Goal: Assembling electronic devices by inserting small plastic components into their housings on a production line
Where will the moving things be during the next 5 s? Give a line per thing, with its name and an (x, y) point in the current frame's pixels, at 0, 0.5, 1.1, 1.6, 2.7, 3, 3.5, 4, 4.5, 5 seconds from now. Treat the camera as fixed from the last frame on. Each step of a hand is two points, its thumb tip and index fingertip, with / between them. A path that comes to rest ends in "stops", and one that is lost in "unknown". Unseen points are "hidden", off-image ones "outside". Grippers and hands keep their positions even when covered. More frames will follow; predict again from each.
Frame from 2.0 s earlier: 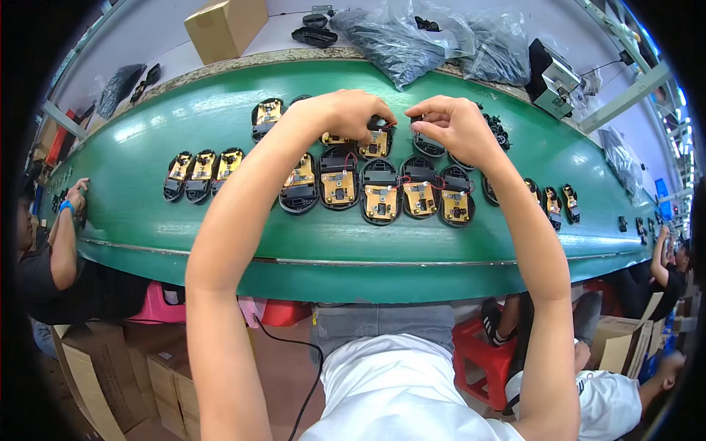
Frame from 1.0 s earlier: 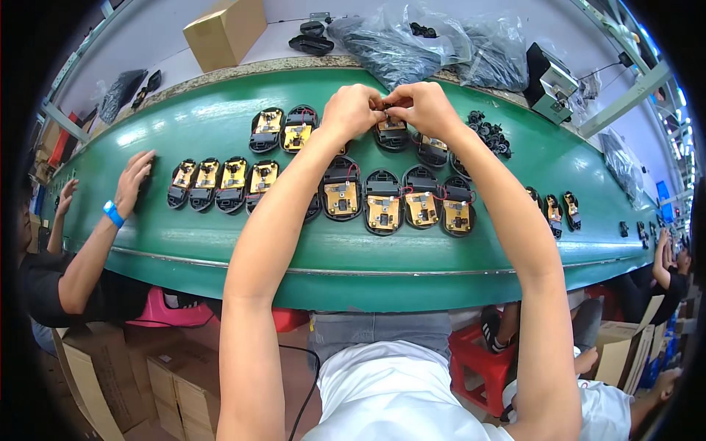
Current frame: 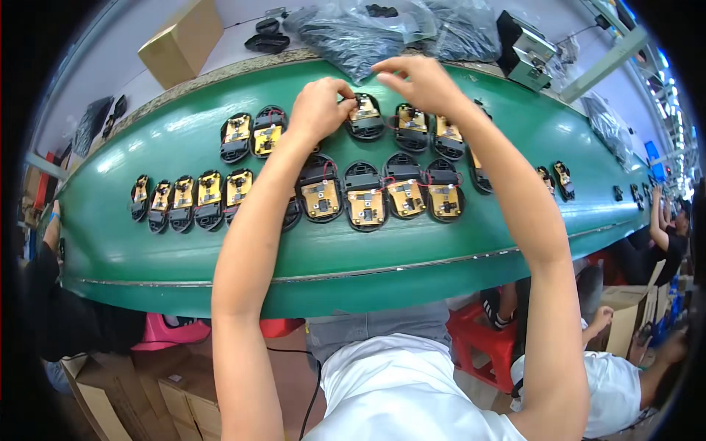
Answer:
open mouse base with circuit board: (443, 190) (443, 190) (443, 190) (451, 205) (462, 230) (460, 229) (465, 232) (476, 223) stops
open mouse base with circuit board: (404, 185) (404, 185) (404, 185) (404, 185) (404, 185) (404, 185) (404, 185) (404, 185) (404, 185) (433, 209)
black scroll wheel: hidden (454, 104) (467, 106) (518, 204) (467, 207) (465, 206) (466, 207) (476, 204) stops
black scroll wheel: hidden hidden hidden hidden hidden hidden hidden hidden (500, 123) (483, 173)
left hand: (351, 103)/(348, 95) (356, 87)/(361, 79) (406, 134)/(410, 120) (430, 218)/(468, 193) (446, 213)/(445, 190) (448, 206)/(447, 196) (452, 209)/(450, 202) (404, 167)/(393, 164) (399, 163)/(401, 140) (422, 236)/(418, 174)
right hand: (377, 79)/(375, 71) (463, 112)/(451, 95) (468, 116)/(467, 99) (512, 212)/(515, 194) (461, 213)/(465, 197) (466, 211)/(468, 198) (465, 210)/(466, 201) (499, 136)/(500, 129) (500, 127)/(506, 120) (480, 183)/(484, 167)

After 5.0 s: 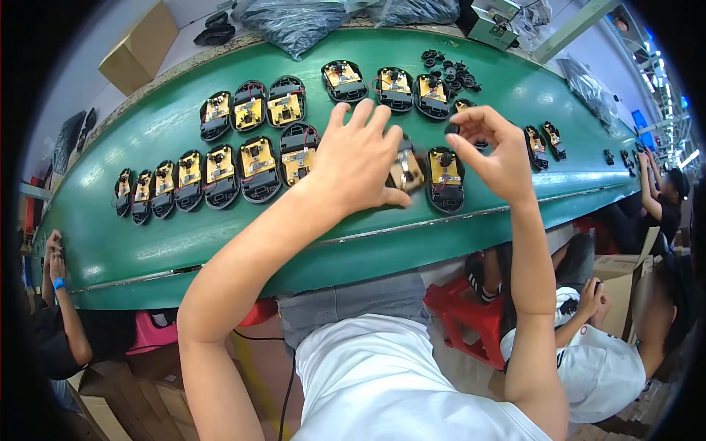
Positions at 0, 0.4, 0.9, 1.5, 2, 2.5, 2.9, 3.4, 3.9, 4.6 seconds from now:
open mouse base with circuit board: (446, 179) (451, 167) (456, 136) stops
open mouse base with circuit board: (404, 168) (409, 172) (426, 175) (420, 188) stops
black scroll wheel: (446, 160) (450, 148) (450, 126) stops
black scroll wheel: (452, 129) (449, 202) (448, 170) (434, 181) (449, 167) (449, 160) (425, 163) stops
left hand: (394, 195)/(386, 134) (402, 200)/(402, 138) (433, 220)/(382, 181) (410, 232)/(412, 178) (430, 186)/(417, 160) (425, 149)/(416, 142) (411, 169)/(410, 155) stops
right hand: (449, 139)/(453, 123) (445, 210)/(451, 192) (445, 177)/(450, 160) (435, 191)/(440, 172) (438, 182)/(440, 158) (449, 172)/(452, 147) (430, 169)/(433, 153) (426, 176)/(429, 159) stops

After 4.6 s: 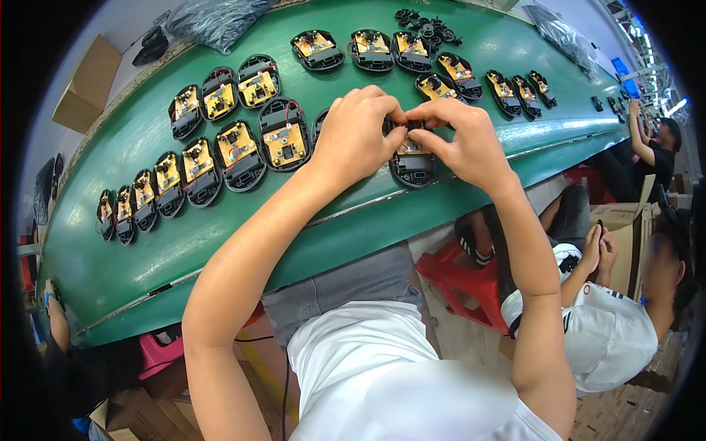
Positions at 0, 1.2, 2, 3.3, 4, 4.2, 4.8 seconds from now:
black scroll wheel: hidden hidden hidden (273, 39) (284, 84) (298, 75) (433, 105)
pile of black scroll wheels: (427, 28) (427, 28) (385, 14) (235, 51) stops
left hand: (399, 131)/(394, 121) (351, 139)/(361, 106) (259, 184)/(270, 153) (272, 185)/(278, 175) (271, 85)/(290, 82) (299, 83)/(304, 87) (317, 160)/(367, 131)
right hand: (414, 137)/(414, 120) (439, 51)/(446, 10) (381, 35)/(366, 13) (274, 50)/(272, 33) (287, 79)/(281, 61) (310, 77)/(304, 59) (422, 124)/(429, 86)

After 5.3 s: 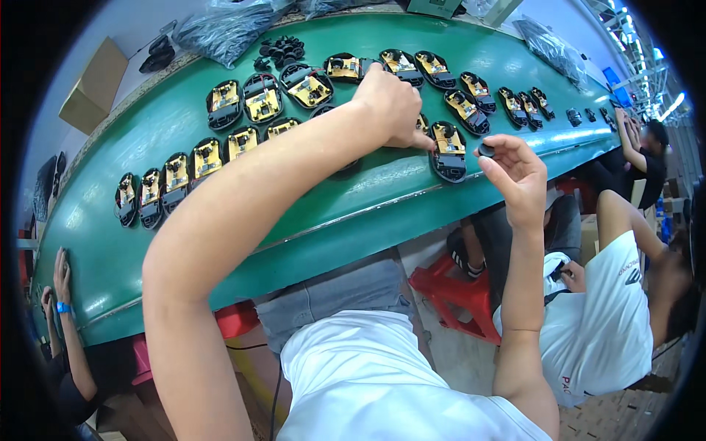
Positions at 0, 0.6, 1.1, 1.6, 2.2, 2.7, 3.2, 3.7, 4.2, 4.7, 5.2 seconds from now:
open mouse base with circuit board: (417, 130) (401, 164) (400, 171) (397, 174) (395, 178) (394, 177) (382, 180) (390, 168) (445, 151) stops
open mouse base with circuit board: (329, 129) (329, 129) (329, 129) (329, 129) (329, 129) (329, 129) (329, 129) (335, 140) (341, 151) (397, 127) (397, 127)
black scroll wheel: (485, 150) (418, 137) (392, 145) (394, 148) (395, 148) (395, 147) (385, 149) (392, 140) (444, 132) stops
left hand: (430, 156)/(386, 112) (375, 146)/(371, 131) (378, 155)/(377, 141) (381, 146)/(382, 129) (384, 156)/(384, 143) (384, 155)/(384, 143) (378, 154)/(375, 146) (384, 145)/(382, 136) (345, 112)/(351, 99) (372, 127)/(372, 90) (359, 124)/(361, 92)
right hand: (481, 162)/(484, 140) (422, 146)/(425, 127) (402, 152)/(397, 134) (402, 158)/(401, 141) (404, 156)/(401, 145) (406, 152)/(404, 145) (391, 155)/(395, 148) (395, 146)/(399, 137) (419, 130)/(413, 111) (324, 36)/(318, 18) (348, 33)/(348, 19)

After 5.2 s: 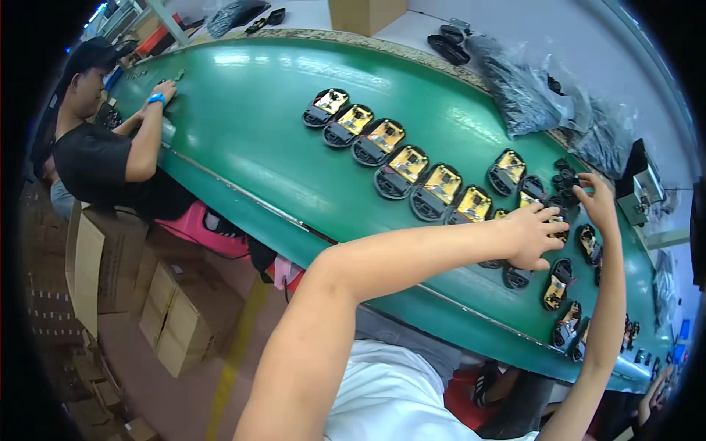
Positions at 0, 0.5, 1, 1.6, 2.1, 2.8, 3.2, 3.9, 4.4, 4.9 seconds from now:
open mouse base with circuit board: (553, 219) (553, 219) (553, 219) (547, 215) (540, 294) hidden hidden hidden (529, 299) (533, 294)
black scroll wheel: hidden (584, 202) (578, 205) (600, 252) (574, 282) hidden hidden hidden (544, 331) (554, 289)
left hand: (545, 267)/(559, 244) (533, 261)/(554, 238) (516, 245)/(539, 227) (539, 233)/(555, 211) (549, 275)/(545, 271) (538, 310)/(541, 290) (534, 286)/(531, 279) (523, 306)/(514, 297) (500, 281)/(511, 275) (508, 313)/(541, 268)
right hand: (575, 189)/(580, 176) (583, 210)/(587, 196) (579, 209)/(584, 202) (602, 256)/(599, 244) (577, 290)/(577, 281) (470, 310)/(446, 301) (514, 283)/(510, 269) (540, 300)/(545, 288) (535, 337)/(548, 325) (549, 297)/(559, 281)

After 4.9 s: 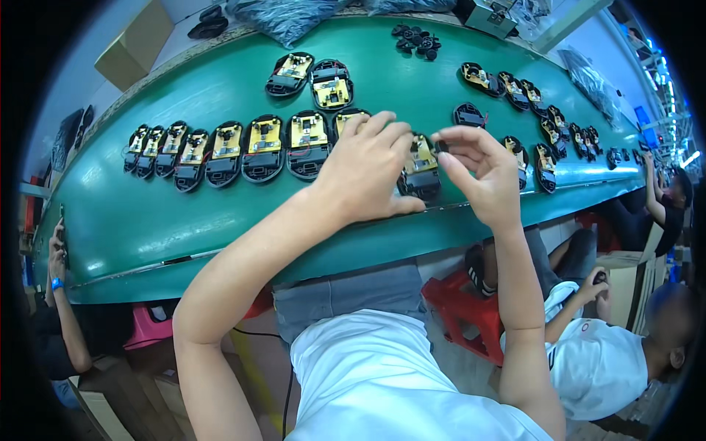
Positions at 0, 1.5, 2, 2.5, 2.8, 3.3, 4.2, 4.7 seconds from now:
open mouse base with circuit board: (419, 169) (412, 168) (413, 172) (419, 169) (396, 184) (407, 171) stops
black scroll wheel: (441, 147) (414, 143) (414, 145) (417, 141) (414, 143) (408, 145) (418, 144) (414, 146)
left hand: (414, 207)/(411, 137) (403, 158)/(404, 134) (401, 148)/(399, 136) (408, 149)/(403, 137) (382, 158)/(379, 146) (395, 149)/(392, 138) (406, 151)/(401, 140) (404, 153)/(398, 143)
right hand: (441, 159)/(441, 135) (424, 149)/(421, 132) (424, 153)/(423, 139) (423, 153)/(421, 140) (395, 150)/(400, 139) (409, 158)/(409, 138) (421, 155)/(422, 141) (419, 149)/(412, 140)

